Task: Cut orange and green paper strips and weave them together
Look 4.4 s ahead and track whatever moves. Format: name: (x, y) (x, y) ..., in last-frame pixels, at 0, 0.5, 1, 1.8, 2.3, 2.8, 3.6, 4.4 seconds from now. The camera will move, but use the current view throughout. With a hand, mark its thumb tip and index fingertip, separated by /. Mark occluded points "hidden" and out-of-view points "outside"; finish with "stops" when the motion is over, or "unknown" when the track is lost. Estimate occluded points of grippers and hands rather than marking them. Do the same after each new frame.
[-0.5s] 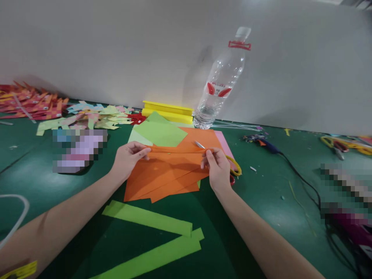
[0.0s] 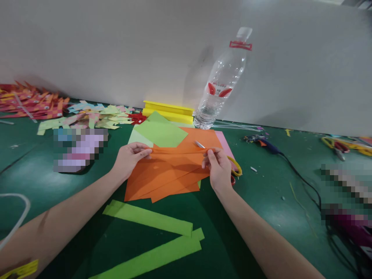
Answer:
orange paper strip: (178, 152) (179, 152) (178, 151) (178, 149) (179, 150) (180, 150) (176, 149) (164, 147)
left hand: (151, 150)/(147, 150) (153, 152)/(149, 153) (150, 150)/(149, 153) (151, 148)/(148, 152) (151, 149)/(149, 153) (152, 149)/(149, 153) (147, 145)/(145, 148) (142, 146)/(141, 144)
right hand: (210, 150)/(209, 153) (211, 149)/(210, 153) (210, 150)/(209, 153) (208, 149)/(209, 154) (211, 148)/(209, 154) (211, 149)/(212, 155) (206, 150)/(206, 155) (192, 159)/(192, 162)

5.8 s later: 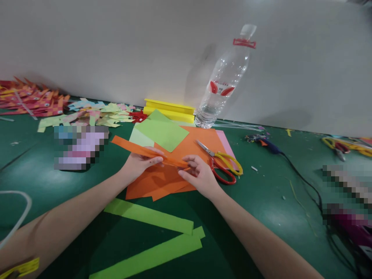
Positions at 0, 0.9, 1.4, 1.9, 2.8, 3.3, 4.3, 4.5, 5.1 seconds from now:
orange paper strip: (155, 155) (163, 162) (164, 160) (163, 160) (166, 161) (165, 163) stops
left hand: (162, 158)/(161, 156) (168, 164)/(167, 164) (166, 159)/(162, 163) (166, 159)/(165, 163) (167, 161)/(164, 165) (164, 158)/(156, 160) (165, 159)/(161, 163) (164, 156)/(160, 159) (163, 156)/(156, 162)
right hand: (180, 172)/(182, 162) (176, 173)/(177, 174) (178, 170)/(179, 172) (178, 171)/(179, 171) (175, 174)/(175, 177) (175, 175)/(176, 178) (175, 176)/(179, 185) stops

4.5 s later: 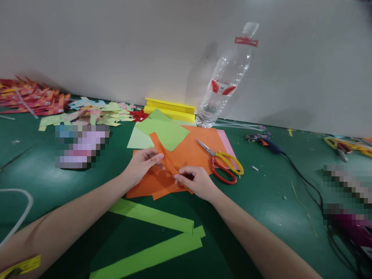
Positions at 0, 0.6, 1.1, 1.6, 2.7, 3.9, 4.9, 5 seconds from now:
orange paper strip: (170, 164) (168, 163) (168, 164) (170, 164) (168, 164) (163, 158) stops
left hand: (164, 155)/(161, 158) (164, 155)/(157, 161) (161, 153)/(156, 162) (169, 163)/(165, 168) (170, 163)/(163, 171) (164, 155)/(159, 163) (163, 152)/(158, 161) (161, 150)/(157, 159)

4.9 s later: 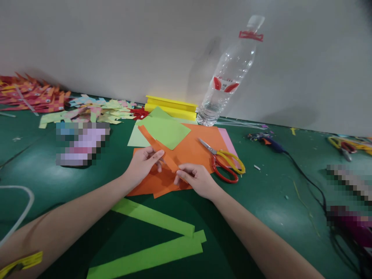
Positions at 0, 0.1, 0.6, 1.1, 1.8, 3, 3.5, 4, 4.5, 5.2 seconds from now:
orange paper strip: (165, 157) (166, 157) (164, 158) (165, 157) (164, 159) (164, 160) (164, 156) (167, 152) (171, 148) (218, 189)
left hand: (164, 151)/(159, 159) (162, 149)/(158, 158) (158, 146)/(152, 152) (158, 146)/(151, 153) (152, 142)/(146, 147) (142, 135)/(141, 138) (140, 135)/(137, 142) (142, 136)/(139, 143) (143, 136)/(140, 141) (173, 177)/(172, 177)
right hand: (177, 172)/(176, 180) (177, 173)/(175, 180) (177, 173)/(176, 183) (177, 173)/(175, 181) (177, 174)/(176, 184) (178, 172)/(177, 181) (180, 167)/(181, 172) (189, 158)/(193, 166) (197, 156)/(197, 162) (177, 174)/(177, 172)

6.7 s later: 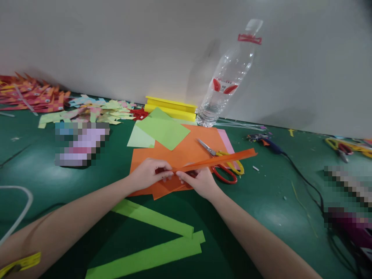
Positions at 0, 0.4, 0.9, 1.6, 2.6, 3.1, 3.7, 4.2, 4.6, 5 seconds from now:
orange paper strip: (214, 161) (215, 162) (214, 162) (210, 161) (200, 156) (200, 156) (197, 156) (195, 158) (191, 159) (189, 166)
left hand: (173, 173)/(172, 179) (173, 174)/(172, 179) (174, 177)/(171, 178) (172, 175)/(168, 177) (174, 176)/(162, 181) (173, 175)/(162, 181) (173, 174)/(162, 180) (172, 176)/(159, 180) (171, 176)/(158, 179) (172, 183)/(160, 188)
right hand: (178, 173)/(179, 173) (178, 173)/(182, 175) (177, 173)/(179, 175) (180, 170)/(182, 175) (184, 165)/(188, 175) (189, 160)/(194, 169) (191, 158)/(193, 168) (195, 156)/(197, 164) (199, 153)/(200, 164) (202, 151)/(203, 160)

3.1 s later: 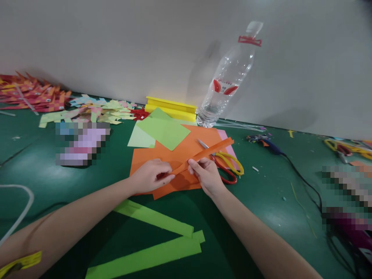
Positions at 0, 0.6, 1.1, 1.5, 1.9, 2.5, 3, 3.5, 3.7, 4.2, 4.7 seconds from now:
orange paper strip: (200, 157) (198, 156) (196, 158) (192, 159) (189, 166) (190, 169) (190, 171) (193, 174) (194, 175) (196, 159) (212, 166)
left hand: (174, 175)/(162, 181) (173, 174)/(162, 180) (172, 176)/(160, 180) (171, 176)/(159, 179) (172, 183)/(161, 188) (174, 190)/(161, 193) (173, 192)/(160, 196) (173, 196)/(161, 199) (173, 196)/(161, 199) (175, 180)/(160, 186) (178, 187)/(162, 187)
right hand: (190, 161)/(194, 169) (192, 159)/(193, 168) (195, 157)/(197, 164) (199, 153)/(200, 165) (202, 151)/(203, 160) (207, 148)/(204, 152) (207, 148)/(208, 153) (209, 147)/(207, 152) (212, 146)/(208, 153) (184, 171)/(181, 166) (176, 182)/(175, 183)

